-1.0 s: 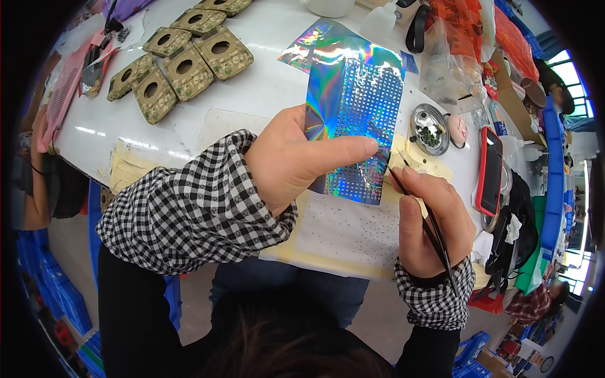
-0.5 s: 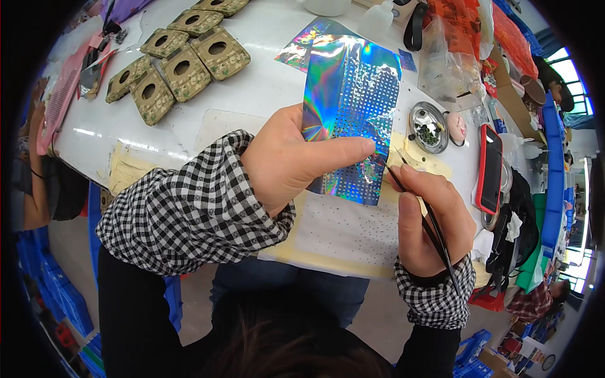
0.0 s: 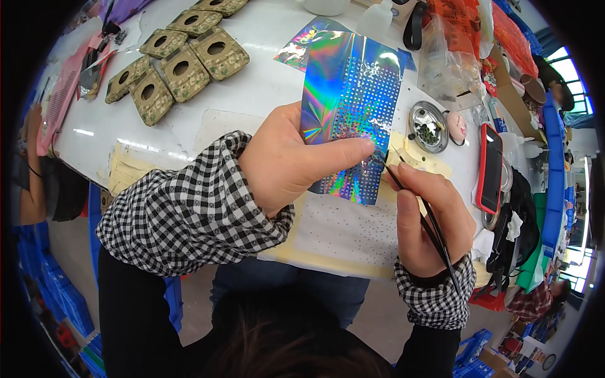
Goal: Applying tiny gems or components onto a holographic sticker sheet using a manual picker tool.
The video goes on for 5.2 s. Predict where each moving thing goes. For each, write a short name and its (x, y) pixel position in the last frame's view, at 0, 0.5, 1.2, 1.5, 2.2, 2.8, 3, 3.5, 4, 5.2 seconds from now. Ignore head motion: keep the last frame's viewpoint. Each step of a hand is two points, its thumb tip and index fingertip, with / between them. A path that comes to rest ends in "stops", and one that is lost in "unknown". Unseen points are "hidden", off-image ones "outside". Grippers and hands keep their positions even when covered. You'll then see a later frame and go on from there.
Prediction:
left hand: (371, 145)/(373, 132) (372, 157)/(373, 131) (368, 157)/(369, 138) (369, 152)/(367, 139) (371, 154)/(371, 135) (370, 154)/(368, 134) (370, 154)/(369, 134) (370, 154)/(369, 134) (366, 153)/(358, 139) (366, 155)/(358, 141)

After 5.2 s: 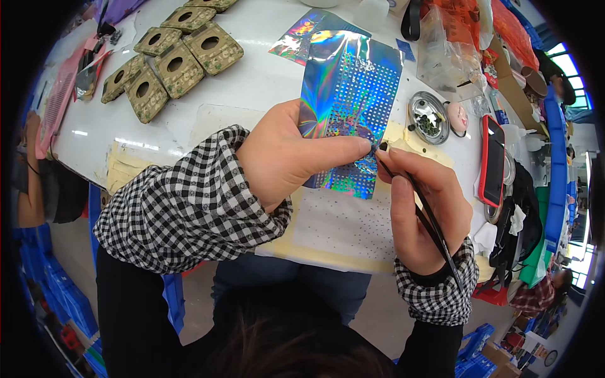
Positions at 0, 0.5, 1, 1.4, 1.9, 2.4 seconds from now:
black tweezers: (424, 215) (426, 215) (428, 215) (426, 216) (423, 218) (444, 220)
right hand: (390, 182)/(396, 152) (392, 182)/(397, 152) (393, 182)/(397, 152) (388, 183)/(397, 151) (386, 184)/(396, 152) (404, 189)/(422, 159)

